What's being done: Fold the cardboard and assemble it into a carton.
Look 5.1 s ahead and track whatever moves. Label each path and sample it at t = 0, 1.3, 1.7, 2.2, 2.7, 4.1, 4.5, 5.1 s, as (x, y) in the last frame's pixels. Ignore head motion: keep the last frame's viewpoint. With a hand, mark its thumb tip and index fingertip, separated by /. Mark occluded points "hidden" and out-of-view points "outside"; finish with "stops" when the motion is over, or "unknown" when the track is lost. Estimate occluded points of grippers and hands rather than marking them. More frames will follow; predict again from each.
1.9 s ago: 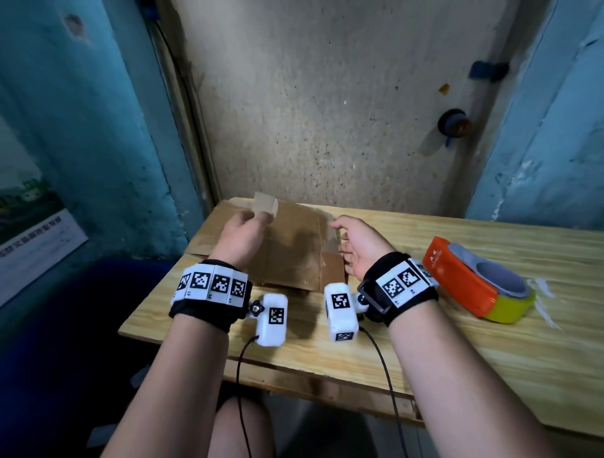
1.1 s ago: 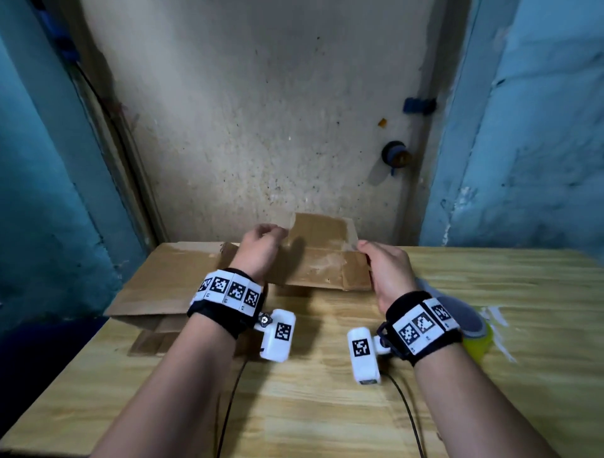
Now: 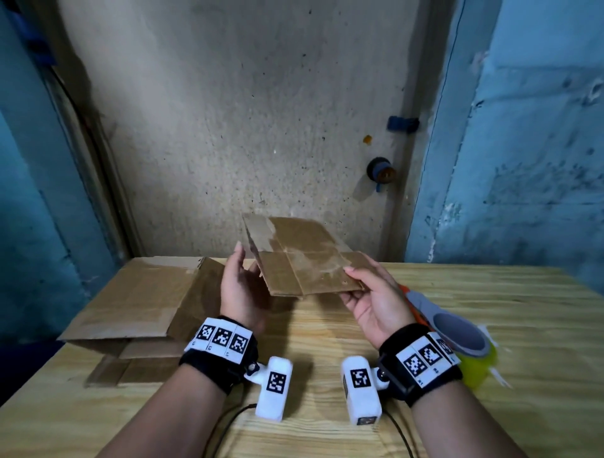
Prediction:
small brown cardboard carton: (302, 257) (310, 267) (307, 271) (314, 270) stops
left hand: (248, 244)/(270, 242) (245, 238)/(255, 242) (241, 243)/(253, 232) (256, 250)/(265, 234) (266, 251)/(260, 235) (268, 247)/(293, 246) (275, 248)/(298, 251) (290, 265)/(292, 251)
right hand: (346, 270)/(351, 252) (374, 261)/(381, 261) (364, 266)/(354, 262) (400, 255)/(359, 257) (400, 256)/(359, 258) (356, 263)/(342, 250) (337, 266)/(340, 247) (336, 267)/(341, 246)

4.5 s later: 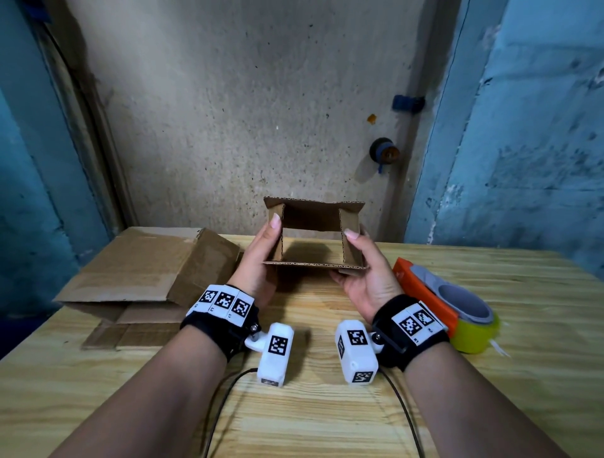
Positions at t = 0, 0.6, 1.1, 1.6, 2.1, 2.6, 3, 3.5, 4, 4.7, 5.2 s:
left hand: (279, 214)/(301, 222) (294, 234)/(295, 222) (292, 234)/(294, 223) (244, 217)/(292, 216) (287, 225)/(294, 224) (302, 237)/(294, 224) (295, 230)/(292, 221) (291, 230)/(279, 205) (293, 237)/(286, 215) (292, 238)/(286, 211) (286, 242)/(290, 222)
right hand: (342, 235)/(344, 220) (340, 238)/(345, 219) (343, 241)/(348, 219) (374, 219)/(350, 220) (397, 224)/(360, 222) (352, 220)/(343, 221) (332, 240)/(344, 219) (333, 236)/(341, 222) (372, 221)/(350, 218) (363, 218)/(348, 219) (352, 231)/(346, 225)

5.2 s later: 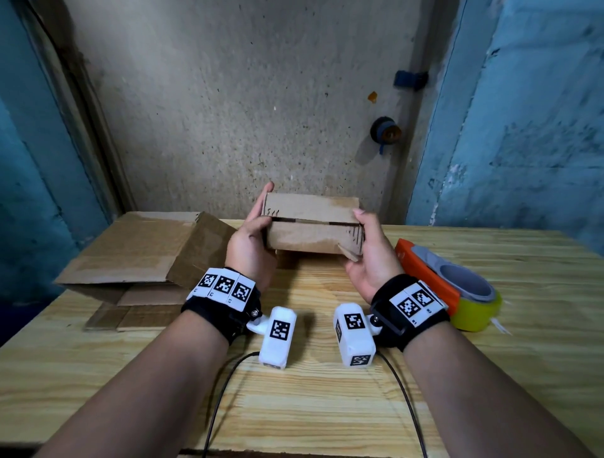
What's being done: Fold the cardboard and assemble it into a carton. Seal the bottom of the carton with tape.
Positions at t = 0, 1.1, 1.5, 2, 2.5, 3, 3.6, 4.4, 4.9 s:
small brown cardboard carton: (312, 225) (319, 234) (321, 224) (350, 261) (334, 266) (331, 280) (349, 307) (362, 327) hidden
orange tape dispenser with tape roll: (452, 284) (452, 284) (452, 284) (452, 284) (452, 284) (452, 284) (452, 284) (385, 215) (365, 209)
left hand: (285, 224)/(289, 204) (282, 207)/(289, 199) (283, 201)/(288, 200) (287, 185)/(289, 201) (280, 207)/(276, 219) (279, 231)/(281, 217) (311, 243)/(328, 236) (315, 230)/(319, 231) (277, 137)/(309, 196)
right hand: (352, 211)/(346, 206) (359, 195)/(348, 200) (356, 195)/(347, 202) (350, 169)/(347, 224) (353, 214)/(356, 241) (340, 216)/(340, 239) (387, 192)/(392, 221) (357, 160)/(379, 201) (337, 162)/(362, 198)

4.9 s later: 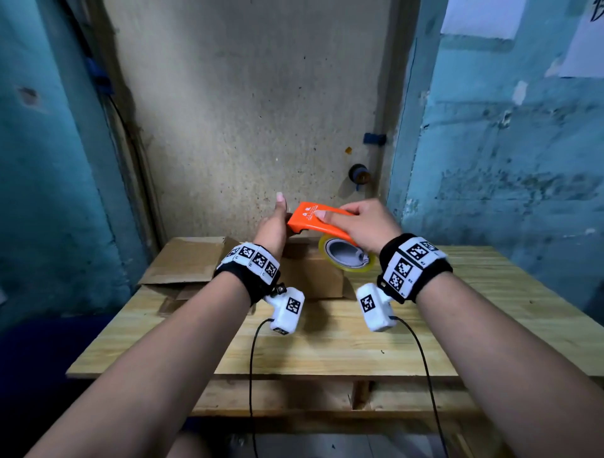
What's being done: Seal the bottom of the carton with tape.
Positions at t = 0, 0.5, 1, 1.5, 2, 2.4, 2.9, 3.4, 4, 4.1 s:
orange tape dispenser with tape roll: (333, 233) (342, 219) (344, 215) (355, 217) (371, 229) (385, 227) (397, 239) (405, 247) (396, 237) (390, 237)
strip of clear tape: hidden hidden hidden (295, 202) (286, 205) (297, 205) (312, 213) (342, 208) hidden hidden
left hand: (285, 192)/(304, 226) (303, 196)/(302, 207) (303, 189)/(302, 202) (276, 180)/(280, 192) (246, 183)/(249, 192) (262, 188)/(261, 189) (273, 183)/(268, 187) (319, 179)/(314, 179) (369, 232)/(366, 230) (363, 237)/(361, 236)
right hand: (319, 209)/(334, 227) (327, 202)/(335, 204) (331, 199)/(339, 202) (346, 202)/(353, 201) (363, 220)/(371, 209) (377, 220)/(385, 207) (388, 234)/(397, 217) (396, 238)/(420, 213) (390, 226)/(400, 213) (380, 227)/(388, 216)

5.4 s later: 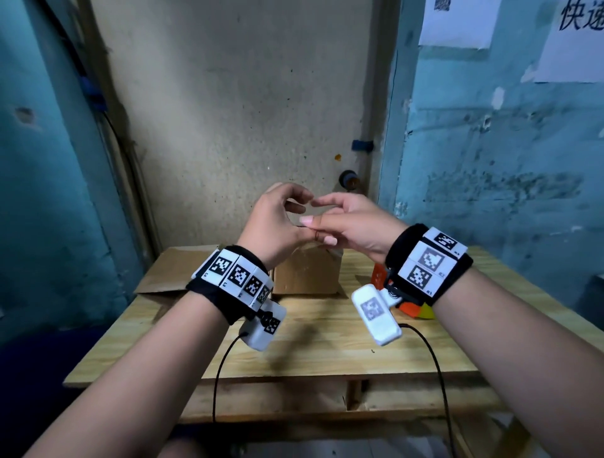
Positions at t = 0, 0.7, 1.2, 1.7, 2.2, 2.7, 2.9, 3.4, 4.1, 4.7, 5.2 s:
small brown cardboard carton: (308, 266) (308, 266) (308, 266) (308, 266) (306, 272) (301, 276) (300, 277) (301, 277) (303, 277) stops
strip of clear tape: (310, 219) (311, 218) (300, 212) (296, 224) (291, 244) (288, 257) (287, 257) (284, 258) (293, 254) (287, 258) (293, 254)
left hand: (335, 240)/(312, 201) (299, 206)/(299, 201) (293, 207)/(287, 202) (292, 236)/(287, 236) (305, 255)/(292, 255) (307, 253)/(291, 253) (305, 256)/(291, 254) (307, 259)/(291, 255) (291, 241)/(280, 260) (280, 255)/(280, 276) (281, 243)/(295, 256)
right hand: (304, 221)/(308, 207) (330, 217)/(322, 215) (304, 211)/(319, 220) (306, 217)/(323, 222) (292, 238)/(309, 240) (289, 255)/(305, 257) (290, 256)/(305, 257) (290, 257)/(304, 257) (298, 257)/(308, 258) (292, 261)/(306, 259) (292, 259)/(306, 258)

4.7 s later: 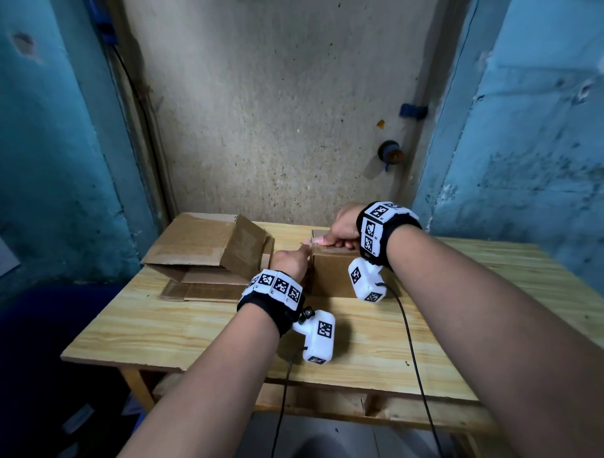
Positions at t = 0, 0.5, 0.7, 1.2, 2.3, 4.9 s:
small brown cardboard carton: (335, 267) (339, 267) (336, 268) (339, 268) (358, 263) (362, 266)
strip of clear tape: (314, 241) (322, 237) (319, 238) hidden (343, 216) (360, 242)
left hand: (307, 236)/(304, 261) (309, 221)/(324, 239) (305, 231)/(309, 240) (313, 230)/(312, 242) (313, 232)/(304, 227) (326, 230)/(315, 241)
right hand: (320, 244)/(337, 244) (320, 242)/(338, 243) (319, 242)/(336, 245) (332, 242)/(339, 244) (361, 199)/(377, 212) (383, 254)/(388, 262)

